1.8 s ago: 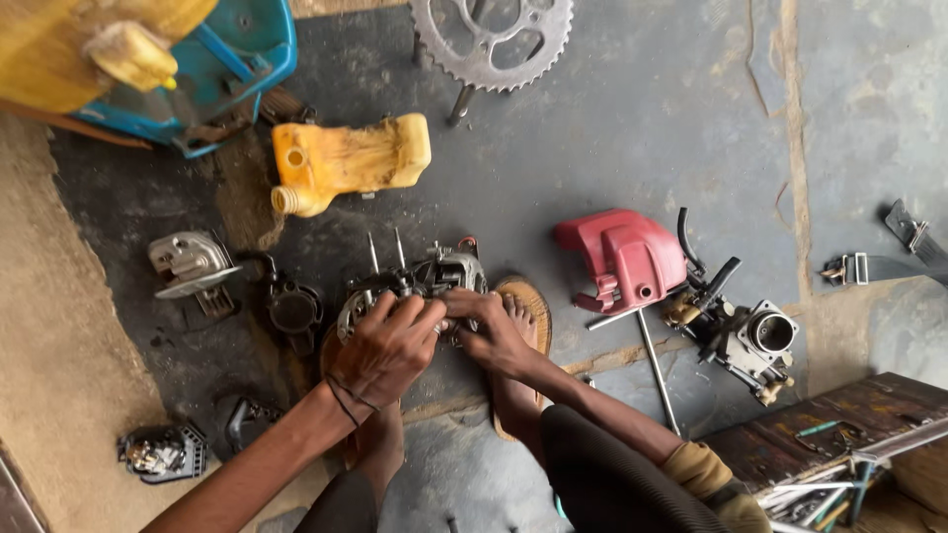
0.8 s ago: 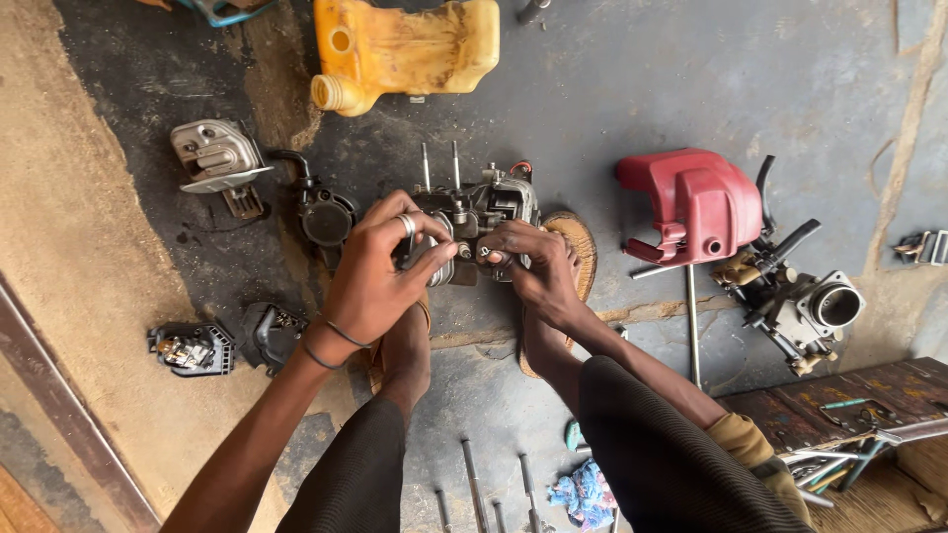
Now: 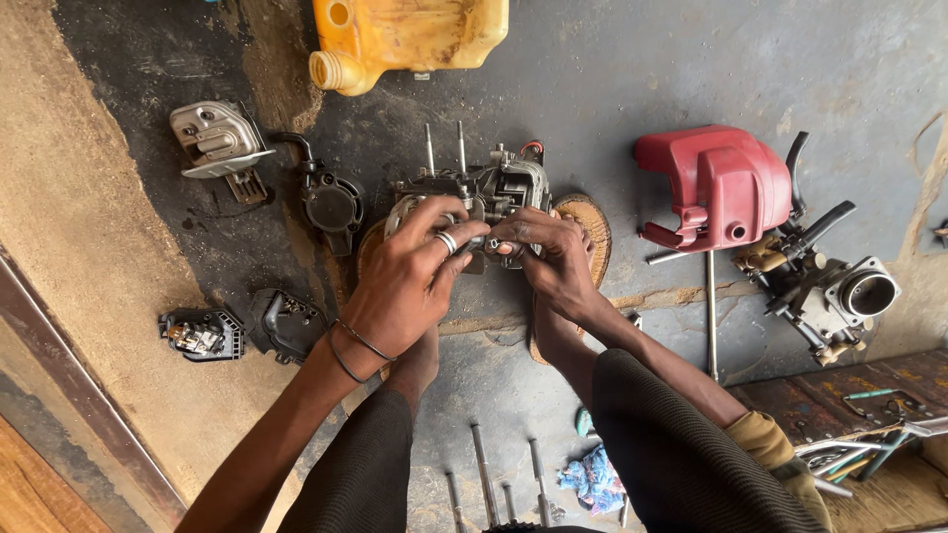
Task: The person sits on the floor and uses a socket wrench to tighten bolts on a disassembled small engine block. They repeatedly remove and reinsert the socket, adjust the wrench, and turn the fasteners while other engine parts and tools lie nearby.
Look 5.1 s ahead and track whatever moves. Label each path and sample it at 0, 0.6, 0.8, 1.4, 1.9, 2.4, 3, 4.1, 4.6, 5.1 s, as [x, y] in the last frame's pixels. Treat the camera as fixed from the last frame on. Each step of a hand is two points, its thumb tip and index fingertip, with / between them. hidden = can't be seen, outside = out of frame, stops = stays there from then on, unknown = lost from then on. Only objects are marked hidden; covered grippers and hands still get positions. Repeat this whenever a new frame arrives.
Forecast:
left hand: [466, 263]/[483, 228] [459, 254]/[462, 223] [456, 250]/[464, 215] [464, 245]/[471, 211] [470, 238]/[461, 211] [470, 241]/[461, 227] [468, 245]/[470, 229] [452, 234]/[482, 223] [458, 231]/[486, 218] [452, 244]/[477, 220]
right hand: [515, 253]/[491, 235] [530, 259]/[491, 234] [524, 253]/[493, 235] [527, 256]/[492, 240] [526, 254]/[495, 236] [528, 255]/[494, 237] [494, 258]/[489, 246] [491, 252]/[492, 260] [492, 245]/[487, 251] [497, 247]/[489, 236]

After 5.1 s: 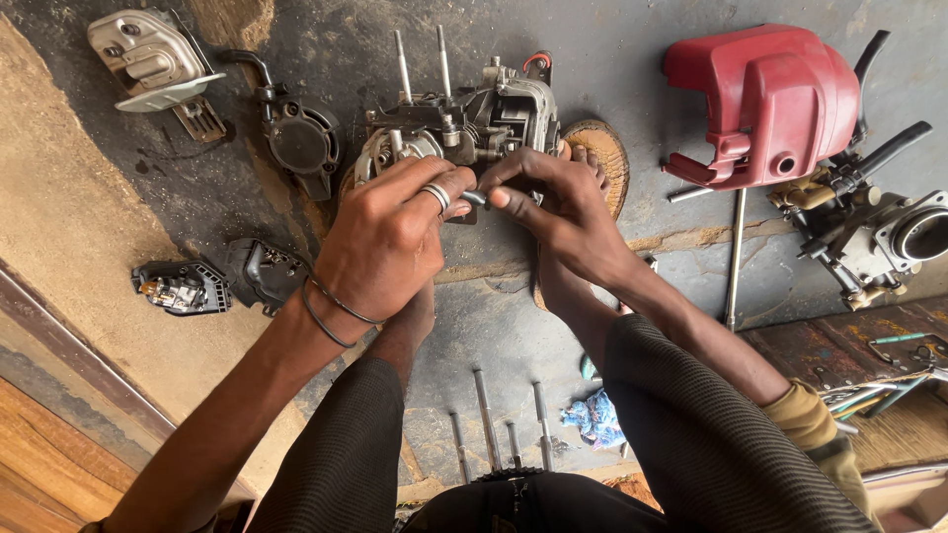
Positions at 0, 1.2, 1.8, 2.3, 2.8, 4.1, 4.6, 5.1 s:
black rubber spark plug cap: [471, 197] hidden [468, 208] [492, 201] [516, 198] [518, 203] [515, 192] [537, 171]
left hand: [437, 201]/[466, 170] [467, 208]/[474, 183] [468, 224]/[466, 197] [484, 203]/[486, 197] [485, 198]/[508, 178] [496, 199]/[519, 176] [514, 186]/[526, 175] [530, 162]/[529, 147]
right hand: [491, 202]/[482, 188] [505, 199]/[486, 187] [506, 196]/[496, 183] [509, 194]/[506, 178] [528, 198]/[528, 172] [526, 212]/[531, 199] [509, 214]/[520, 177] [543, 184]/[548, 147]

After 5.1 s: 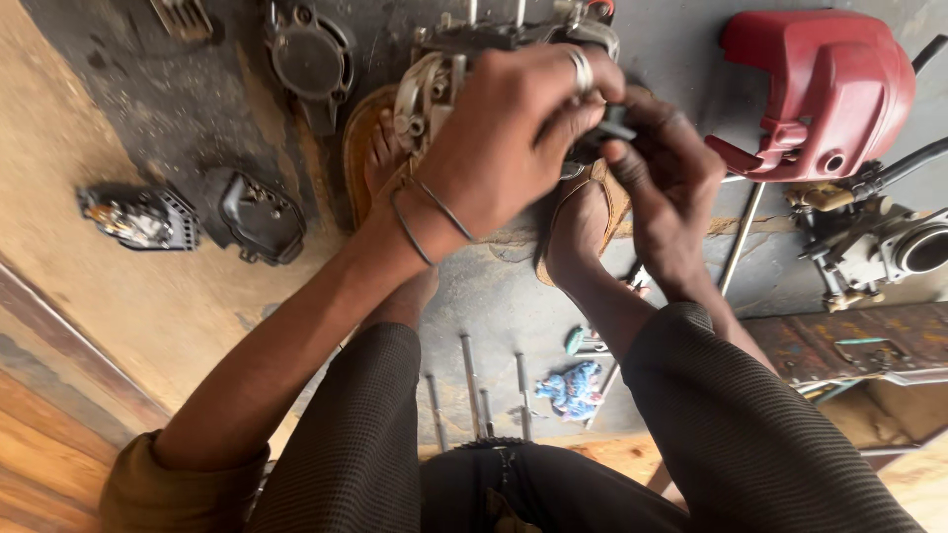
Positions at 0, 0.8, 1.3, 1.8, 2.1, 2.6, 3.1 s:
black rubber spark plug cap: [610, 126] [623, 120] [620, 119] [594, 115] [567, 129] [531, 138] hidden
small metal engine block: [496, 74] [496, 74] [496, 74] [496, 74] [533, 82] [536, 80] [531, 93]
left hand: [615, 112]/[620, 93] [571, 133]/[579, 110] [570, 131]/[581, 109] [564, 114]/[575, 94] [531, 154]/[550, 58] [539, 155]/[559, 51] [523, 130]/[530, 56]
right hand: [607, 143]/[617, 99] [627, 89]/[597, 65] [641, 85]/[600, 65] [593, 123]/[623, 108] [562, 137]/[604, 123] [515, 140]/[535, 126] [539, 145]/[538, 131]

